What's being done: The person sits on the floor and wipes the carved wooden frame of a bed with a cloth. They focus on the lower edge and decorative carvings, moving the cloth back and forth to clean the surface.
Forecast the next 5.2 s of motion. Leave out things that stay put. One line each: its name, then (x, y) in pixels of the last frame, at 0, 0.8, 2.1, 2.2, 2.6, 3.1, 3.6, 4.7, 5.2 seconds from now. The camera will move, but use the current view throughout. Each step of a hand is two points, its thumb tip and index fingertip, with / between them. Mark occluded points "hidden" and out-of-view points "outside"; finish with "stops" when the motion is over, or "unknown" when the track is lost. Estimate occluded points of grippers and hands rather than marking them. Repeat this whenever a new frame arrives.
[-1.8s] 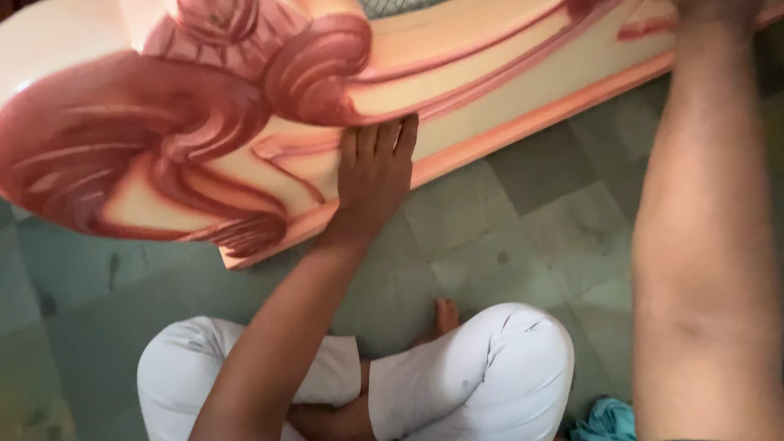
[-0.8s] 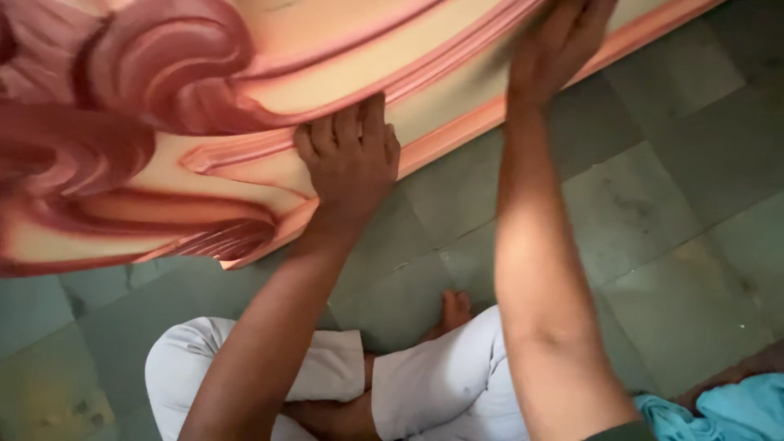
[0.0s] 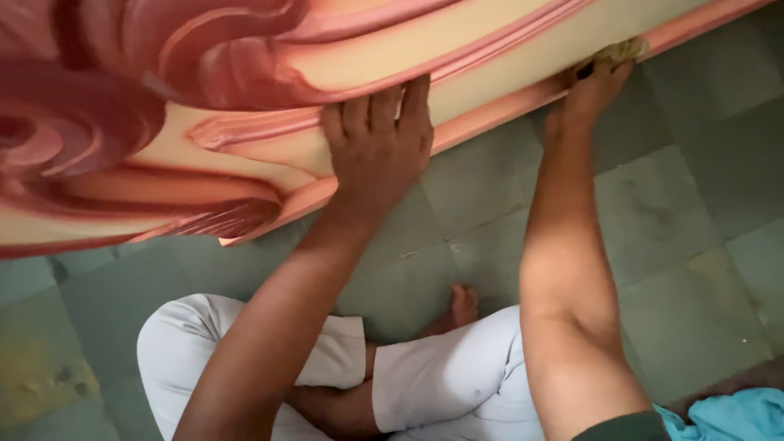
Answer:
mustard-yellow wiping cloth: (611, 55) (622, 64) (404, 157) (377, 164) (285, 211) (299, 206) (304, 203) (369, 179) (349, 180)
left hand: (408, 102)/(416, 65) (436, 105)/(439, 58) (316, 257)/(313, 247) (303, 263)/(299, 253) (274, 240)/(267, 233) (279, 235)/(276, 231) (289, 226)/(286, 221) (290, 232)/(279, 225) (276, 231)/(200, 223)
right hand: (604, 56)/(631, 41) (618, 50)/(632, 23) (383, 163)/(386, 155) (362, 182)/(361, 173) (295, 239)/(273, 209) (312, 218)/(292, 195) (303, 222)/(294, 198) (365, 187)/(362, 158) (342, 199)/(334, 175)

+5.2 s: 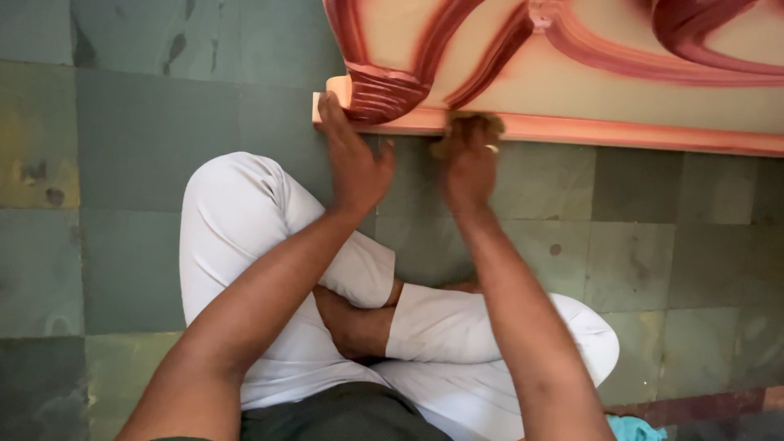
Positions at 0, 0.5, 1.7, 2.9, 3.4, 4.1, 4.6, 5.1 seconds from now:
mustard-yellow wiping cloth: (470, 127) (411, 127) (505, 144) (537, 149) (456, 144) (386, 141) (385, 143) (324, 117)
left hand: (387, 141)/(330, 95) (374, 151)/(333, 98) (385, 144)/(331, 95) (387, 145)/(333, 98) (378, 147)/(338, 94) (376, 146)/(345, 95) (382, 150)/(381, 143) (327, 116)/(309, 103)
right hand: (452, 142)/(458, 116) (396, 143)/(409, 113) (512, 136)/(525, 112) (545, 142)/(556, 135) (471, 146)/(468, 147) (388, 153)/(379, 144) (395, 148)/(388, 138) (402, 144)/(395, 139)

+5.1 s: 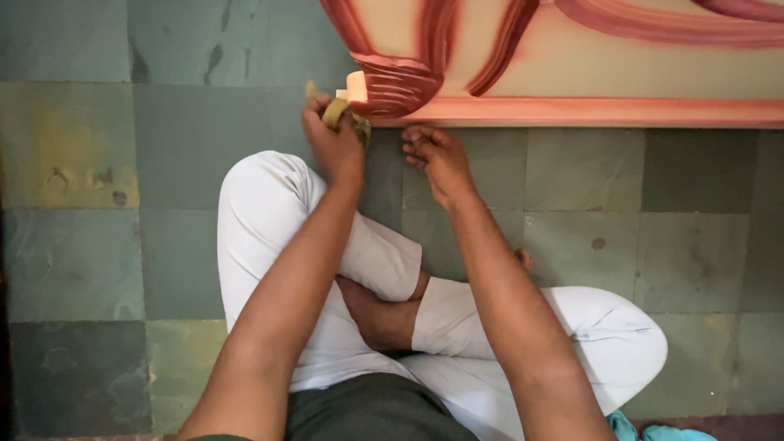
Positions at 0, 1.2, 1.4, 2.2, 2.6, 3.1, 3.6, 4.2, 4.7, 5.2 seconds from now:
mustard-yellow wiping cloth: (339, 114) (356, 72) (366, 120) (345, 90) (329, 72) (357, 103) (351, 91) (338, 80) (344, 80) (344, 101)
left hand: (342, 113)/(324, 101) (353, 86)/(357, 51) (353, 137)/(364, 106) (348, 96)/(339, 76) (341, 73)/(323, 67) (366, 111)/(344, 82) (362, 98)/(344, 77) (334, 54)/(324, 65) (341, 72)/(347, 80) (343, 91)/(343, 95)
right hand: (416, 137)/(409, 132) (426, 134)/(419, 131) (427, 137)/(421, 130) (429, 137)/(422, 135) (431, 139)/(424, 135) (428, 136)/(422, 132) (428, 139)/(423, 136) (429, 143)/(424, 139) (425, 142)/(420, 137) (422, 142)/(416, 139)

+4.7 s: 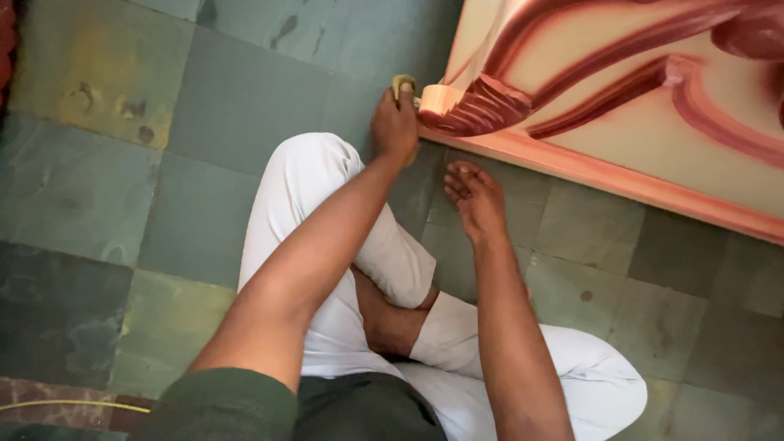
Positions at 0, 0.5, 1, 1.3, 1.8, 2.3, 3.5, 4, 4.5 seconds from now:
mustard-yellow wiping cloth: (404, 93) (399, 112) (419, 98) (416, 105) (404, 140) (404, 83) (436, 104) (432, 104) (439, 162)
left hand: (407, 85)/(405, 93) (404, 103)/(398, 106) (422, 93)/(425, 107) (419, 101)/(423, 120) (399, 100)/(394, 124) (408, 91)/(400, 67) (443, 75)/(444, 56) (438, 87)/(433, 61) (444, 149)/(439, 140)
right hand: (464, 171)/(459, 165) (459, 171)/(453, 166) (452, 158)/(445, 153) (441, 162)/(435, 157) (470, 176)/(461, 173) (472, 170)/(463, 164) (470, 166)/(463, 162) (471, 165)/(462, 159) (460, 176)/(462, 150)

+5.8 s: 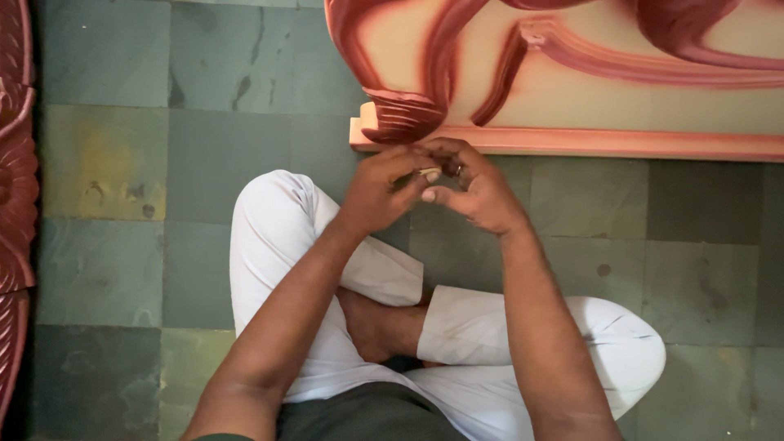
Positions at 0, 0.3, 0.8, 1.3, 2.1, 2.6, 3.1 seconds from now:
mustard-yellow wiping cloth: (428, 173) (420, 185) (435, 188) (435, 174) (441, 173) (428, 176) (433, 182)
left hand: (426, 177)/(430, 161) (394, 139)/(397, 135) (374, 136)/(411, 139) (391, 158)/(386, 145) (401, 173)/(396, 163) (420, 182)/(413, 174) (406, 180)/(411, 171)
right hand: (428, 196)/(428, 147) (441, 209)/(438, 197) (473, 151)/(455, 143) (474, 186)/(485, 143) (478, 170)/(485, 166) (442, 193)/(440, 180) (451, 193)/(459, 147)

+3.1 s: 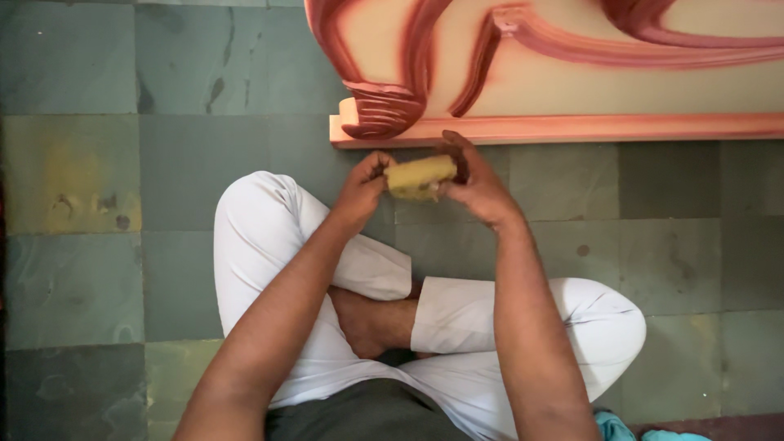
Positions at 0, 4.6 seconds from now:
mustard-yellow wiping cloth: (419, 176) (440, 136)
right hand: (437, 186)/(443, 141) (455, 136)/(459, 118)

